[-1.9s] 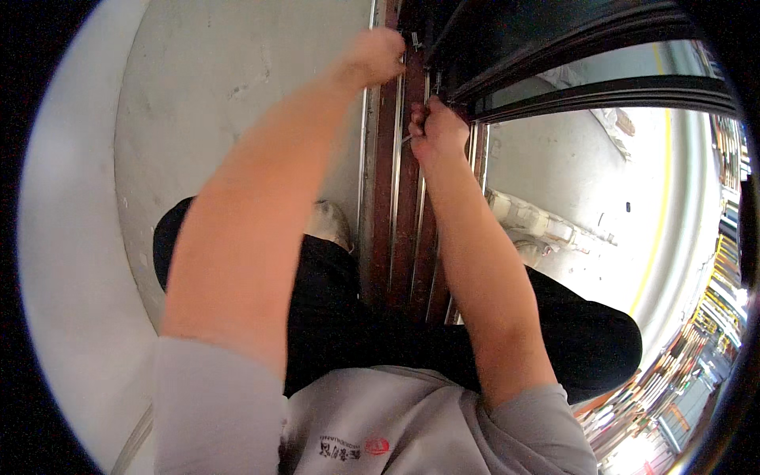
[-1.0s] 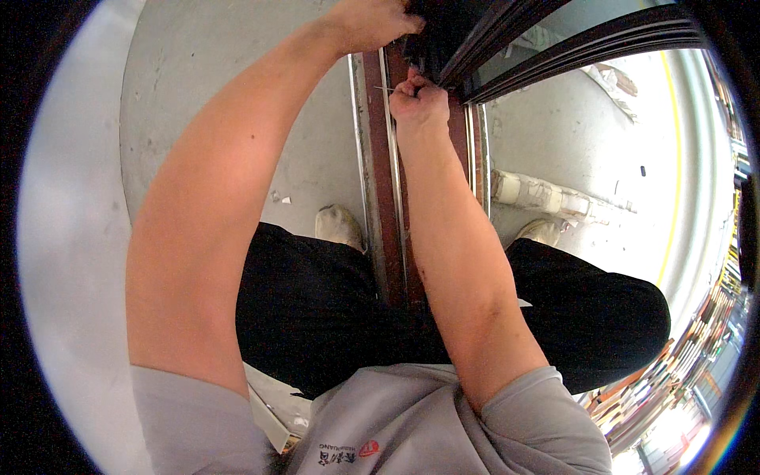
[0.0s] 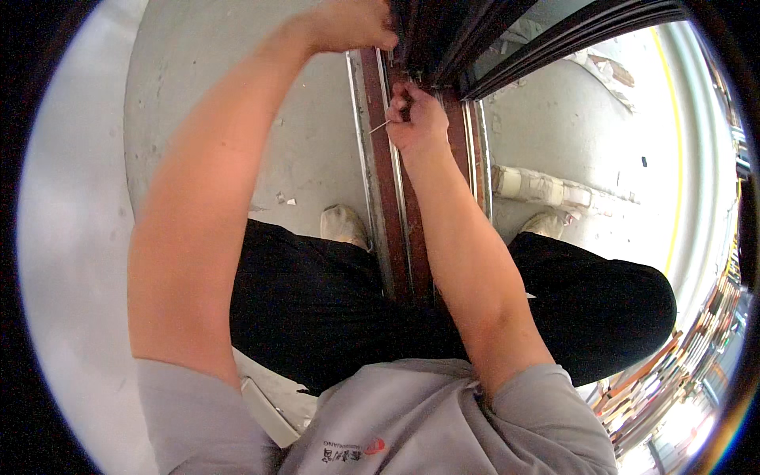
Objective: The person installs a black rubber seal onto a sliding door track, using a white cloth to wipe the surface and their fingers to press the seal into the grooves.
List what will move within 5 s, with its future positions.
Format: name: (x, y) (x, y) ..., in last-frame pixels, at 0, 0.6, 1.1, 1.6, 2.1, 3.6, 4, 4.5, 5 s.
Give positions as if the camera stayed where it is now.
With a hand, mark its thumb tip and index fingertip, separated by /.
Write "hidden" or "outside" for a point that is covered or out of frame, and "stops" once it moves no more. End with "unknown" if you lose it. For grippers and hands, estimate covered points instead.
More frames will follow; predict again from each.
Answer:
thin metal hex key: (380, 126) (358, 94) (369, 93) (376, 107) hidden (360, 96) (358, 99) (356, 104) hidden
dark-framed sliding glass door panel: hidden (379, 16) (390, 15) outside outside (397, 5) (396, 7) (373, 1) (359, 6)
dark-framed sliding glass door panel: (418, 28) (434, 18) stops
left hand: (393, 44)/(374, 35) outside outside outside outside (385, 28)/(366, 23) (404, 47)/(380, 30) (401, 51)/(381, 35) (398, 50)/(384, 37)
right hand: (411, 86)/(407, 82) (395, 67)/(395, 68) (399, 68)/(398, 69) (409, 81)/(405, 78) (403, 76)/(401, 74) (394, 67)/(391, 61) (397, 79)/(396, 76) (399, 83)/(399, 77) (440, 107)/(448, 108)

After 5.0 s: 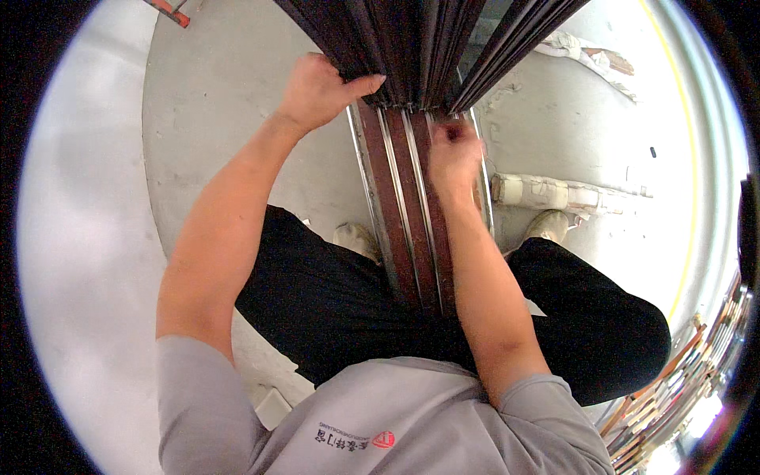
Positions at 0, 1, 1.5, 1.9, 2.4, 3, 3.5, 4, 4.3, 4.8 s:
thin metal hex key: hidden hidden hidden (433, 153) (412, 144) (420, 140) (423, 136) (421, 138) (419, 139) (414, 145)
dark-framed sliding glass door panel: (338, 42) (345, 47) (338, 46) (356, 64) stops
left hand: (380, 79)/(369, 66) (386, 79)/(375, 56) (384, 80)/(374, 61) (385, 114)/(367, 120) (412, 130)/(410, 139) (423, 127)/(424, 125) (427, 119)/(427, 120) (425, 120)/(424, 119) (425, 119)/(424, 120) (419, 119)/(414, 119)
right hand: (432, 125)/(440, 124) (425, 116)/(481, 77) (425, 112)/(484, 82) (455, 135)/(452, 116) (430, 151)/(432, 143) (428, 144)/(427, 139) (430, 141)/(430, 137) (429, 139)/(428, 135) (427, 139)/(426, 135) (415, 149)/(417, 160)

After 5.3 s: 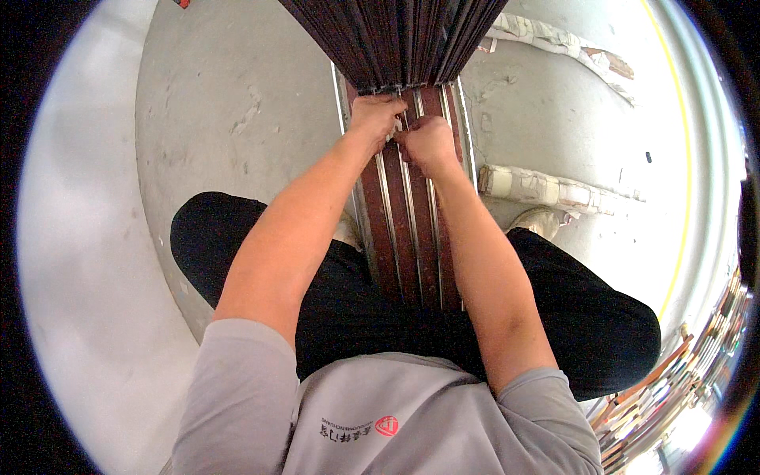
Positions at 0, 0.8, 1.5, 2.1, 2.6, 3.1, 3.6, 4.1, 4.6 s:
thin metal hex key: (398, 126) (396, 118) (396, 114) (405, 109) (421, 102) (380, 108) stops
left hand: (404, 104)/(402, 104) (404, 102)/(401, 100) (402, 98)/(398, 96) (394, 102)/(394, 96) (343, 75)/(330, 82) (340, 68)/(328, 62) stops
right hand: (398, 132)/(406, 138) (406, 134)/(409, 126) (403, 140)/(408, 128) (412, 128)/(417, 126) (422, 117)/(427, 114) (388, 129)/(388, 127) (391, 127)/(391, 127) (390, 124)/(392, 128) (384, 126)/(382, 130)

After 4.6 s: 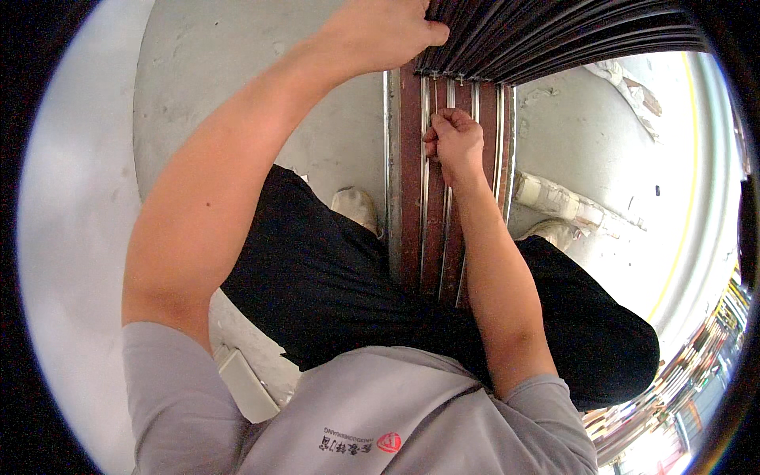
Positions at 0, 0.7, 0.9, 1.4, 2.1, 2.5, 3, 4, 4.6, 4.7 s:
thin metal hex key: (436, 96) (437, 96) (434, 96) (432, 91) (437, 97) (437, 95) (432, 108) stops
dark-framed sliding glass door panel: (445, 24) (450, 30) (451, 30) (451, 30) (459, 9) outside outside outside outside outside
left hand: (421, 42)/(409, 35) (426, 40)/(411, 36) (427, 38)/(410, 36) (423, 38)/(406, 34) (419, 44)/(409, 39) (440, 34)/(421, 28) (454, 38)/(424, 33) (426, 47)/(418, 46) (428, 56)/(405, 43) (430, 58)/(408, 43)
right hand: (436, 113)/(432, 116) (435, 114)/(431, 117) (433, 111)/(428, 113) (432, 118)/(437, 120) (436, 121)/(445, 114) (435, 127)/(446, 116) (431, 119)/(440, 117) (423, 125)/(433, 115) (436, 139)/(434, 131) (436, 139)/(434, 131)

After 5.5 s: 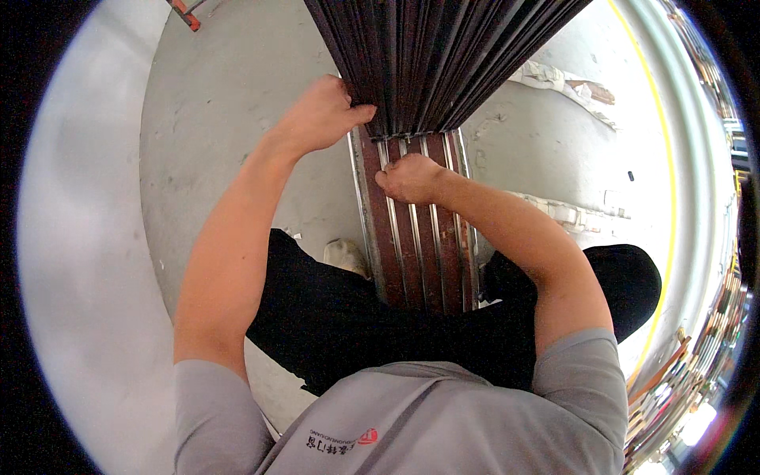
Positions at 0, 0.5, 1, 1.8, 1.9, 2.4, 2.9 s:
dark-framed sliding glass door panel: (350, 62) (349, 61) (346, 65) (329, 51) (331, 50) (344, 63) (351, 66)
left hand: (369, 108)/(356, 108) (370, 109)/(360, 106) (368, 110)/(366, 101) (367, 114)/(360, 97) (365, 107)/(363, 93) (366, 108)/(361, 100) (371, 108)/(362, 101)

